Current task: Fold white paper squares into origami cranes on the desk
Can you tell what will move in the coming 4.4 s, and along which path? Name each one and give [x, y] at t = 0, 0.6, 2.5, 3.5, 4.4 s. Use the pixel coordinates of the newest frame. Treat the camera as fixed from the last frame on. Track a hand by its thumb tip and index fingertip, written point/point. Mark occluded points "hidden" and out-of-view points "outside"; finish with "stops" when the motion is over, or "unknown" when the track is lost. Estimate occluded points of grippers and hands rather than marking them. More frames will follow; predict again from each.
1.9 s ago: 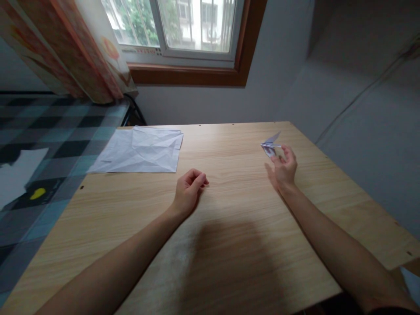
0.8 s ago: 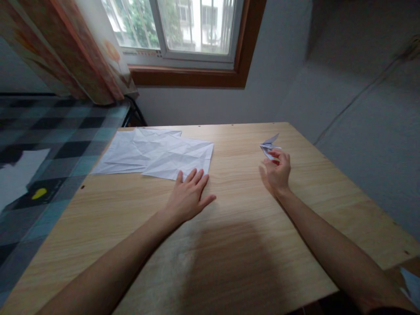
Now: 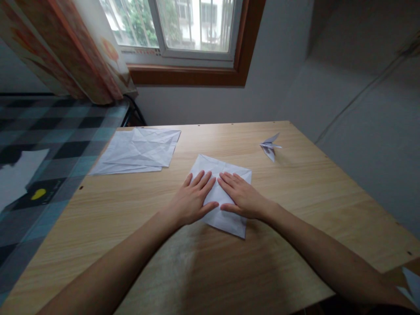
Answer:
white paper square: [218, 191] [218, 191] [227, 175] [225, 173] [221, 175]
left hand: [217, 203]/[215, 180] [210, 198]/[203, 173] [199, 181]/[179, 149] [196, 179]/[192, 158] [207, 187]/[209, 172]
right hand: [220, 207]/[216, 180] [235, 186]/[237, 166] [248, 180]/[251, 181] [245, 175]/[246, 162] [205, 189]/[207, 165]

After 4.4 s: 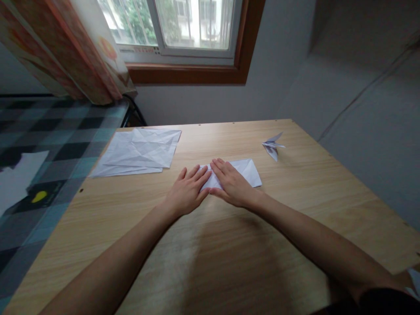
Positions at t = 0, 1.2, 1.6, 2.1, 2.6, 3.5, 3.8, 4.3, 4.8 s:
white paper square: [224, 176] [223, 178] [219, 179] [217, 180] [209, 177] [208, 174] [206, 173] [207, 163] [218, 185]
left hand: [209, 188]/[211, 172] [206, 187]/[204, 170] [197, 182]/[200, 168] [209, 188]/[212, 178] [214, 194]/[210, 197] [215, 194]/[216, 190] [217, 197]/[214, 188] [200, 172]/[198, 177] [200, 180]/[200, 168]
right hand: [208, 191]/[209, 166] [236, 188]/[237, 166] [247, 195]/[238, 185] [237, 193]/[234, 195] [233, 192]/[227, 178] [238, 187]/[232, 188] [235, 190]/[229, 189] [241, 186]/[232, 182] [236, 197]/[223, 194]

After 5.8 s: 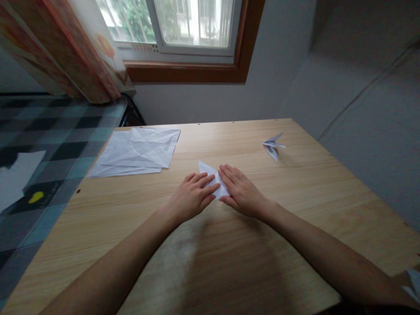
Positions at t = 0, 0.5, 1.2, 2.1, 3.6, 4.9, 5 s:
left hand: [214, 195]/[220, 186] [214, 197]/[220, 187] [215, 201]/[216, 183] [216, 204]/[210, 174] [210, 179]/[205, 174] [230, 209]/[218, 164] [229, 206]/[218, 165]
right hand: [220, 197]/[217, 173] [226, 206]/[222, 179] [238, 191]/[225, 187] [228, 191]/[223, 173] [227, 182]/[233, 188] [220, 197]/[224, 183] [220, 198]/[224, 183]

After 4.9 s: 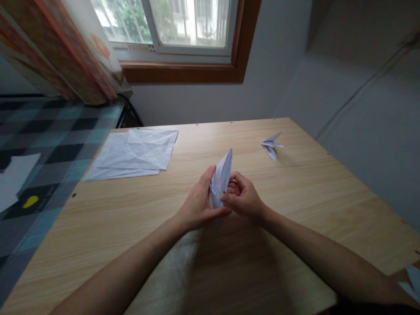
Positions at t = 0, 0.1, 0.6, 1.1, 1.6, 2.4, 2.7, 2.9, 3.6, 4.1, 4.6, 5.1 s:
white paper square: [220, 182] [221, 182] [222, 182] [226, 183] [221, 190] [219, 193] [219, 193] [219, 193] [216, 179] stops
left hand: [229, 210]/[216, 166] [228, 208]/[216, 166] [228, 207]/[215, 166] [227, 206]/[220, 171] [203, 188]/[216, 179] [212, 202]/[216, 192] [211, 203]/[215, 191] [212, 206]/[214, 191] [214, 203]/[208, 186] [213, 201]/[208, 190] [208, 188]/[205, 191] [207, 187]/[201, 189]
right hand: [219, 199]/[223, 184] [219, 199]/[223, 185] [224, 190]/[227, 178] [227, 187]/[230, 176] [236, 185]/[223, 182] [209, 212]/[208, 173] [218, 216]/[216, 176] [223, 214]/[221, 177] [236, 194]/[227, 181] [229, 195]/[227, 189] [229, 187]/[232, 191] [229, 184]/[232, 187]

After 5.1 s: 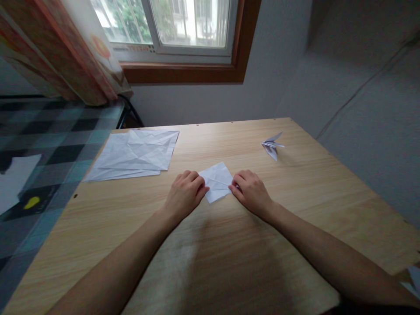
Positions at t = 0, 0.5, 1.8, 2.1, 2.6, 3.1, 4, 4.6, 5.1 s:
white paper square: [217, 181] [216, 181] [218, 188] stops
left hand: [208, 187]/[203, 189] [208, 191]/[215, 188] [211, 195]/[215, 182] [212, 196]/[218, 184] [215, 202]/[218, 184] [215, 203]/[217, 185] [217, 208]/[217, 179] [201, 191]/[210, 169] [206, 193]/[213, 182]
right hand: [231, 185]/[233, 188] [229, 190]/[221, 189] [237, 192]/[227, 194] [231, 189]/[224, 188] [225, 194]/[222, 196] [230, 193]/[226, 195] [234, 194]/[224, 177] [227, 208]/[234, 202] [230, 204]/[232, 199]

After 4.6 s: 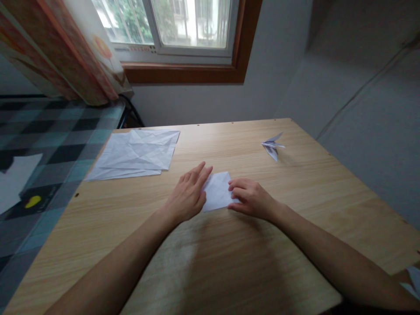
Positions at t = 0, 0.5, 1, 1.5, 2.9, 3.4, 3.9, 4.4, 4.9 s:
white paper square: [218, 191] [219, 191] [221, 188] [221, 190] [221, 182] [219, 188] stops
left hand: [202, 191]/[211, 169] [206, 193]/[214, 182] [218, 205]/[213, 184] [206, 191]/[202, 194] [208, 199]/[213, 190] [211, 194]/[211, 192] [210, 186]/[218, 173] [209, 185]/[210, 168] [205, 181]/[204, 173]
right hand: [227, 207]/[234, 202] [231, 204]/[232, 199] [240, 188]/[236, 190] [235, 197]/[235, 203] [233, 196]/[224, 195] [233, 205]/[227, 200] [231, 201]/[222, 201] [228, 204]/[220, 205] [227, 213]/[218, 208]

